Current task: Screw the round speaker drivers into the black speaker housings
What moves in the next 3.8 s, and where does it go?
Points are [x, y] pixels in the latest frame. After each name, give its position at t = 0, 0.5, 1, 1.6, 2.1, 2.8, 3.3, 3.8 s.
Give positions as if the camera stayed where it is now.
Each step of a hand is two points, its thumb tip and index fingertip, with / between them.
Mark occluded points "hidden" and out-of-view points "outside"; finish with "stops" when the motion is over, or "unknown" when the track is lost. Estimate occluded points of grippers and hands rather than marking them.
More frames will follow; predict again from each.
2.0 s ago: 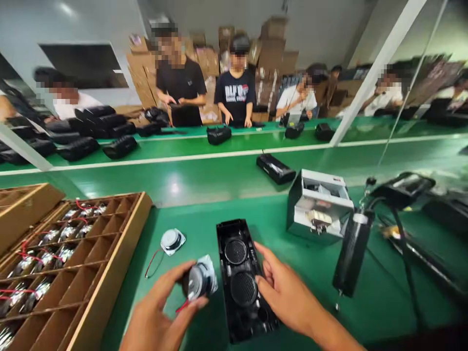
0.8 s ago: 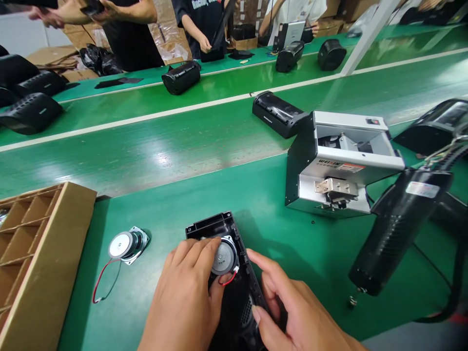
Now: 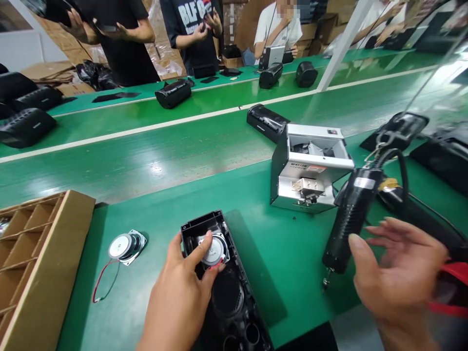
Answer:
round silver speaker driver: [213, 250] [212, 248] [233, 241] [244, 244] [245, 243] [246, 243] [246, 243] [242, 239]
black speaker housing: [223, 288] [219, 268] [236, 257] [247, 267] [247, 266] [248, 268] [249, 274] [245, 260]
black electric screwdriver: [351, 219] [405, 231] hidden outside [390, 160] [323, 180] [304, 192] hidden
left hand: [211, 259]/[207, 234] [206, 247]/[201, 229] [222, 242]/[222, 225] [230, 251]/[242, 230] [231, 252]/[243, 230] [231, 253]/[243, 230] [235, 252]/[243, 230] [234, 245]/[235, 225]
right hand: [342, 237]/[390, 221] [352, 236]/[354, 225] [424, 143]/outside [380, 175]/[412, 140] [288, 197]/[288, 192] [264, 209]/[275, 207] [250, 217]/[270, 193] [405, 164]/outside

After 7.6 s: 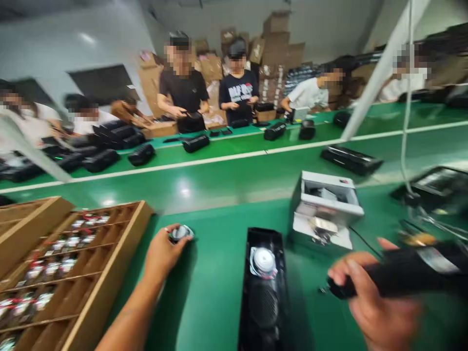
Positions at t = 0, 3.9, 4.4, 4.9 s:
round silver speaker driver: [181, 234] hidden [278, 251] [280, 253]
black speaker housing: [265, 291] hidden [271, 259] [271, 261]
black electric screwdriver: [406, 271] [459, 178] [404, 184] [344, 205]
right hand: [351, 257]/[369, 237] [364, 194]/[397, 172] [327, 210]/[342, 194] [289, 222]/[297, 228]

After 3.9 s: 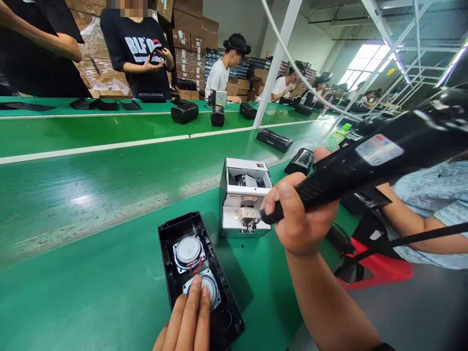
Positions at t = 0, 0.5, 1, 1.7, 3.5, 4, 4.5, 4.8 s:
round silver speaker driver: hidden [202, 291] [205, 289] [204, 287] hidden [231, 303] [204, 294] [202, 294]
black speaker housing: hidden [200, 281] [199, 283] [199, 282] [190, 224] [190, 224] [195, 284] [201, 283]
black electric screwdriver: [355, 164] [321, 175] [267, 202] [256, 209] hidden [406, 233] [323, 173] [317, 194]
right hand: [283, 186]/[309, 159] [253, 213]/[266, 191] [212, 239]/[223, 248] [208, 246]/[221, 248] unknown

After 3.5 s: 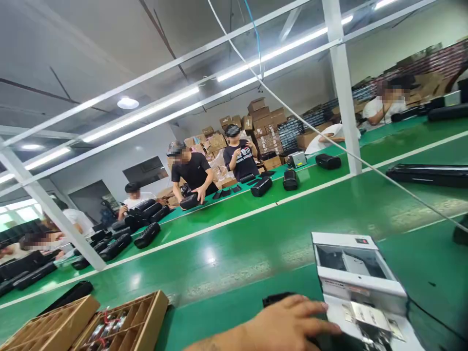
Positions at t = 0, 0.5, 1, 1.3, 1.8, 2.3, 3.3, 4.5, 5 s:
black speaker housing: [289, 300] [289, 300] outside outside outside outside outside outside outside
black electric screwdriver: hidden hidden [414, 270] [378, 295] [365, 309] [364, 308] hidden outside outside
left hand: outside [321, 261]/[323, 247] outside outside outside outside outside outside outside

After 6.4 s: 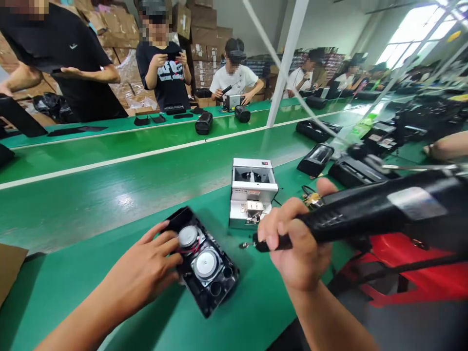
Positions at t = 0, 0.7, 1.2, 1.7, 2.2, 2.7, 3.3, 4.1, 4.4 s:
round silver speaker driver: [189, 238] [195, 260] [201, 282] stops
round silver speaker driver: [207, 263] [200, 258] [198, 256] [199, 255] [199, 255] [199, 256] [207, 245] stops
black speaker housing: [200, 258] [198, 276] [197, 281] [197, 281] [197, 284] [194, 283] [205, 277] stops
black electric screwdriver: [373, 210] [282, 187] [266, 206] [257, 206] [253, 217] [230, 214] [274, 174] [262, 216] [265, 225]
left hand: [176, 270]/[180, 273] [213, 280]/[213, 257] [215, 290]/[203, 249] [213, 286]/[203, 249] [215, 286]/[205, 250] [209, 291]/[203, 250] [227, 299]/[210, 238] [231, 309]/[213, 238] [230, 310]/[214, 238]
right hand: [285, 220]/[314, 186] [253, 199]/[265, 178] [217, 222]/[238, 190] [211, 224]/[215, 214] [203, 233]/[207, 234] [198, 228]/[209, 209] [247, 197]/[261, 174] [220, 233]/[238, 201] [218, 241]/[233, 214]

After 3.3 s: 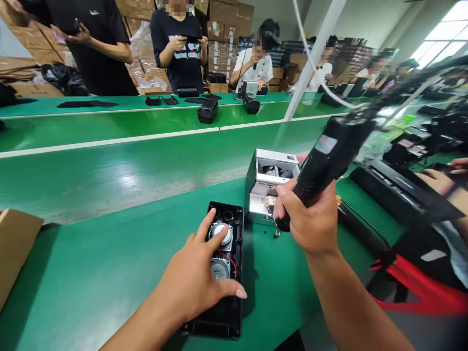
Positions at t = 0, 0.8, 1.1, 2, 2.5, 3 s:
black electric screwdriver: [318, 168] [306, 213] [306, 223] [456, 203] [321, 177] [352, 217]
left hand: [242, 292]/[224, 228] [245, 301]/[227, 229] [244, 302]/[228, 228] [220, 264]/[223, 271] [218, 272]/[221, 271] [212, 240]/[215, 250]
right hand: [279, 190]/[300, 166] [248, 226]/[272, 193] [243, 233]/[264, 207] [336, 195]/[407, 167] [287, 189]/[302, 169] [302, 227]/[327, 187]

